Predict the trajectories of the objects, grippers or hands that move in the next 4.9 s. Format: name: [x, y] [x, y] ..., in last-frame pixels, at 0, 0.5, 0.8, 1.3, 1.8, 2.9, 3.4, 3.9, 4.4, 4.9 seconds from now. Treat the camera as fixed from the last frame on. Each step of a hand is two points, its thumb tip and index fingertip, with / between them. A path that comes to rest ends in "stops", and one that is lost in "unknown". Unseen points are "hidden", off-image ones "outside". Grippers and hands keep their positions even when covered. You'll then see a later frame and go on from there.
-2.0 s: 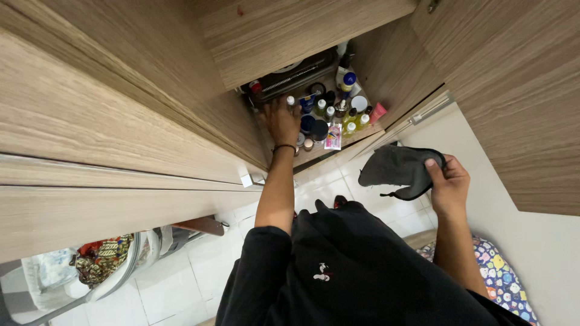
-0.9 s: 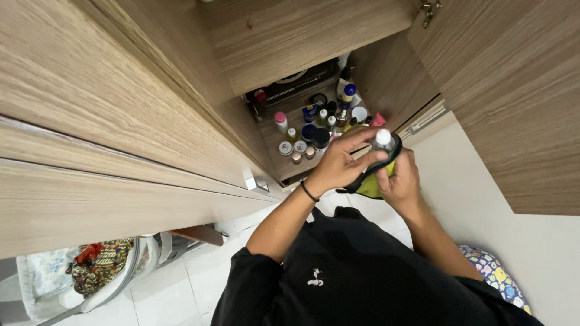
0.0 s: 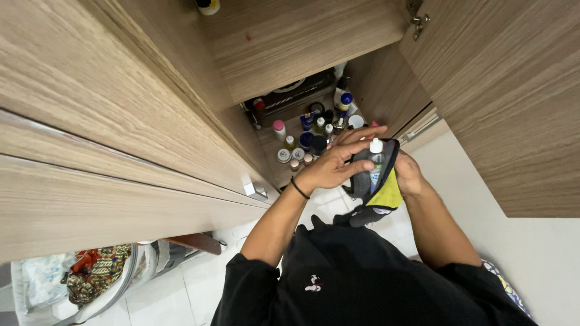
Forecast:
gray and yellow cleaning cloth: [381, 188] [390, 162] [403, 145] [384, 163] [388, 162] [403, 124] [394, 124] [401, 136] [397, 134] [360, 170]
clear bottle with checkered label and white cap: [375, 166] [370, 186] [372, 171] [388, 140] [397, 133] [379, 139] [378, 143] [375, 145] [366, 145] [371, 133]
left hand: [374, 169]/[385, 145] [358, 159]/[352, 165] [356, 171]/[350, 171] [360, 169]/[356, 143] [363, 170]/[365, 150] [354, 164]/[348, 142] [358, 173]/[349, 147] [349, 162]/[359, 164] [355, 167]/[342, 141] [361, 166]/[338, 153]
right hand: [394, 154]/[376, 148] [406, 137]/[396, 131] [442, 118]/[428, 112] [399, 143]/[392, 132] [429, 126]/[407, 114] [435, 118]/[419, 109] [436, 124]/[413, 112] [415, 128]/[404, 115] [412, 114]/[404, 109] [373, 141]/[372, 129]

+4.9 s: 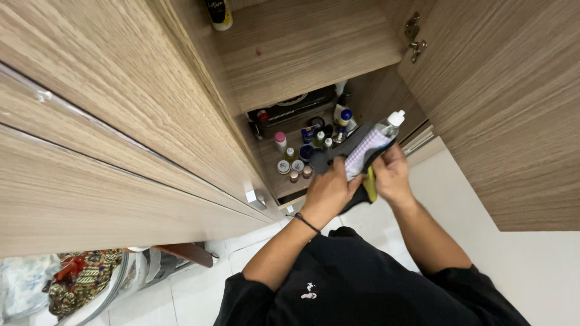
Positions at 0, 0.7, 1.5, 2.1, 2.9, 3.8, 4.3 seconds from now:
gray and yellow cleaning cloth: [360, 181] [346, 203] [349, 186] [358, 200] [358, 185] [371, 188] [393, 189]
clear bottle with checkered label and white cap: [372, 147] [359, 173] [360, 159] [349, 157] [349, 155] [350, 135] [330, 20]
left hand: [361, 177]/[339, 164] [361, 139]/[370, 133] [364, 141]/[371, 132] [370, 146]/[365, 151] [351, 117]/[352, 124] [333, 92]/[338, 103] [339, 28]/outside
right hand: [373, 154]/[372, 142] [363, 164]/[354, 150] [362, 165]/[353, 157] [357, 181]/[354, 159] [367, 199]/[365, 160] [412, 153]/[401, 147] [425, 168]/[416, 162]

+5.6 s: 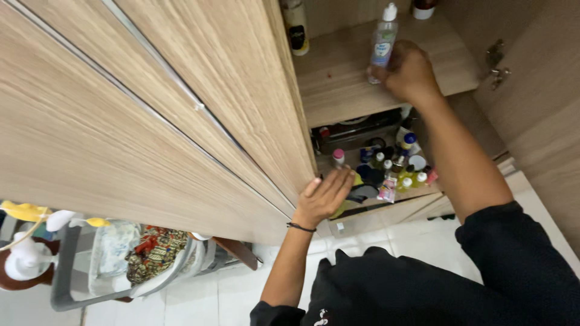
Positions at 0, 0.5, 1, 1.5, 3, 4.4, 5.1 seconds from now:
gray and yellow cleaning cloth: [360, 191] [359, 186] [361, 186] [360, 185] [433, 232] [450, 232] [448, 219]
clear bottle with checkered label and white cap: [382, 48] [324, 18] [317, 17] hidden hidden hidden hidden
blue tube with white cap: [367, 154] [367, 154] [367, 154] [367, 154] [367, 154] [367, 144] [433, 213]
left hand: [345, 181]/[352, 169] [347, 175]/[351, 166] [346, 177]/[350, 166] [346, 175]/[351, 164] [409, 222]/[407, 216] [363, 145]/[364, 143] [428, 193]/[430, 186]
right hand: [373, 71]/[386, 53] [326, 35]/[334, 20] [319, 33]/[322, 16] [339, 33]/[339, 26] [457, 228]/[451, 226] [471, 225]/[467, 225] [450, 232]/[447, 217]

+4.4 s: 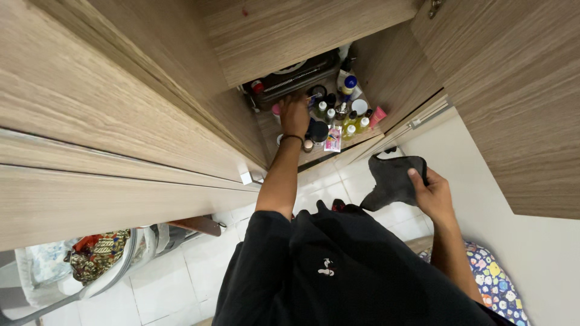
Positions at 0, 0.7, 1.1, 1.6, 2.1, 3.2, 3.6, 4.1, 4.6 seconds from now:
gray and yellow cleaning cloth: [394, 180] [390, 169] [400, 176] [390, 185] [405, 177] [376, 144] [386, 150] [395, 137] [378, 152]
blue tube with white cap: [310, 101] [371, 168] [379, 176] [404, 162] [416, 159] [371, 129] [382, 125] [374, 129] [368, 136]
left hand: [307, 102]/[307, 99] [366, 147]/[368, 140] [377, 159]/[377, 152] [397, 176]/[389, 150] [386, 177]/[383, 162] [355, 162]/[348, 158] [366, 160]/[356, 155] [362, 161]/[350, 159] [359, 164]/[347, 160]
right hand: [412, 172]/[409, 172] [394, 181]/[389, 167] [400, 175]/[401, 160] [402, 175]/[401, 165] [413, 168]/[408, 157] [377, 145]/[376, 133] [402, 130]/[390, 124] [415, 107]/[403, 111] [411, 105]/[395, 110]

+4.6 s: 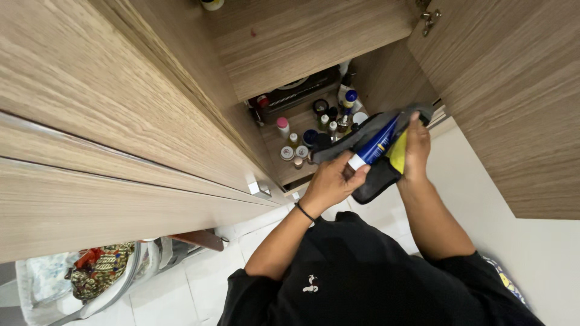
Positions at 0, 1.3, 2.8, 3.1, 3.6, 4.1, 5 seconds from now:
gray and yellow cleaning cloth: [385, 158] [373, 158] [407, 160] [404, 187] [412, 188] [415, 186] [410, 186]
blue tube with white cap: [376, 143] [400, 136] [366, 25] outside outside outside outside
left hand: [369, 170]/[356, 167] [371, 181]/[364, 154] [356, 62]/[341, 47] outside outside outside outside
right hand: [415, 113]/[400, 118] [383, 151]/[383, 132] [428, 143]/[427, 138] [423, 169]/[418, 165] [427, 173]/[422, 171] stops

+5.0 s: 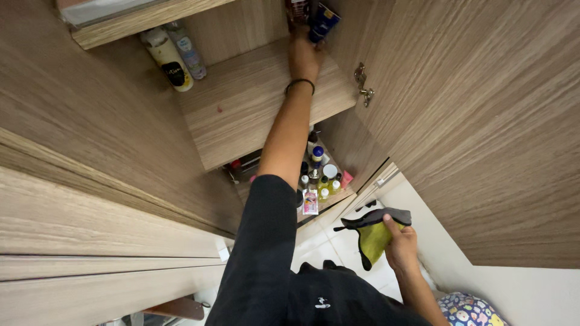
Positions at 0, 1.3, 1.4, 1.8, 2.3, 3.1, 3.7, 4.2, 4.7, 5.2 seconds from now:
gray and yellow cleaning cloth: [375, 233] [381, 221] [379, 220] [372, 221] [372, 219] [366, 210] [373, 213] [375, 217] [374, 219] [361, 215]
white spray can with black cap: [289, 196] [289, 196] [289, 196] [289, 196] [289, 196] [289, 196] [289, 196] [286, 192] [291, 190] [325, 224]
left hand: [321, 41]/[309, 27] [297, 208]/[275, 185] [303, 208]/[280, 182] [297, 205]/[272, 179] [291, 200]/[274, 180] [272, 202]/[261, 189] [274, 211]/[268, 190] [293, 200]/[274, 179] [298, 194]/[285, 178] [312, 197]/[310, 186]
right hand: [387, 217]/[383, 216] [393, 212]/[395, 203] [390, 212]/[392, 203] [386, 215]/[388, 206] [384, 219]/[385, 207] [403, 209]/[383, 196] [410, 211]/[393, 199] [414, 211]/[398, 201] [411, 213]/[396, 203] [399, 217]/[364, 205]

